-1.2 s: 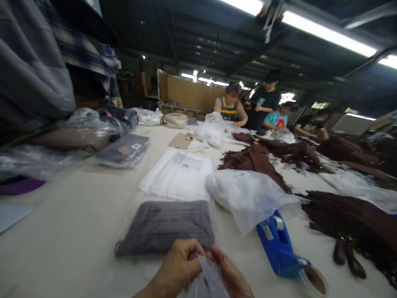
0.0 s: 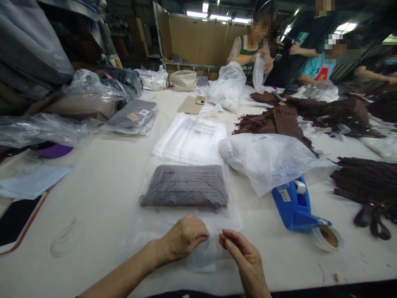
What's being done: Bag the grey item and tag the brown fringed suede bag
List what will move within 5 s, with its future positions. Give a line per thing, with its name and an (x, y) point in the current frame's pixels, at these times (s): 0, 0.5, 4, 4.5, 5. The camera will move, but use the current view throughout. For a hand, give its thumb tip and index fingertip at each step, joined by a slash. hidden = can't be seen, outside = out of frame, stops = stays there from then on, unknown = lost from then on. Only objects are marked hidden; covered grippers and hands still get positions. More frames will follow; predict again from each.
clear plastic packing bag: (185, 214) (185, 212) hidden hidden (187, 204)
left hand: (206, 239)/(209, 243) (210, 221)/(207, 229) unknown
right hand: (227, 242)/(223, 233) (210, 231)/(209, 223) unknown

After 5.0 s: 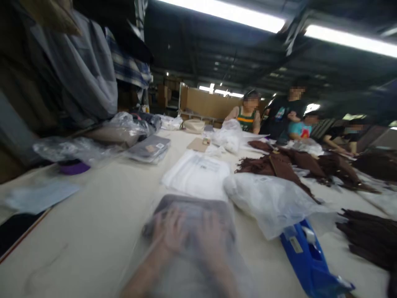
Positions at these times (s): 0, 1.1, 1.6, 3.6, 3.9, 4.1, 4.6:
grey zip pouch: (191, 219) (187, 233) (187, 233) hidden hidden hidden (188, 227)
clear plastic packing bag: (189, 244) (181, 281) (184, 268) hidden hidden hidden (185, 242)
left hand: (184, 227)/(184, 213) outside (122, 285)/(138, 275) unknown
right hand: (200, 225)/(202, 213) outside outside/(228, 286) (339, 263)/(343, 283) outside outside unknown

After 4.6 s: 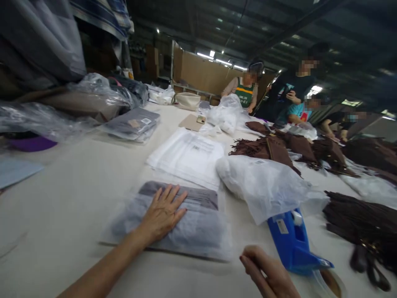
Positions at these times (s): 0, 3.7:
grey zip pouch: (177, 209) (172, 215)
left hand: (183, 209)/(188, 193) (143, 204)/(148, 190)

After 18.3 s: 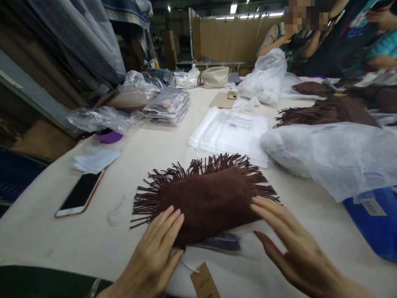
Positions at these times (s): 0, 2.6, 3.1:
brown fringed suede bag: (205, 201) (221, 194) (228, 199)
left hand: (175, 241)/(183, 216) (229, 213)/(247, 202) unknown

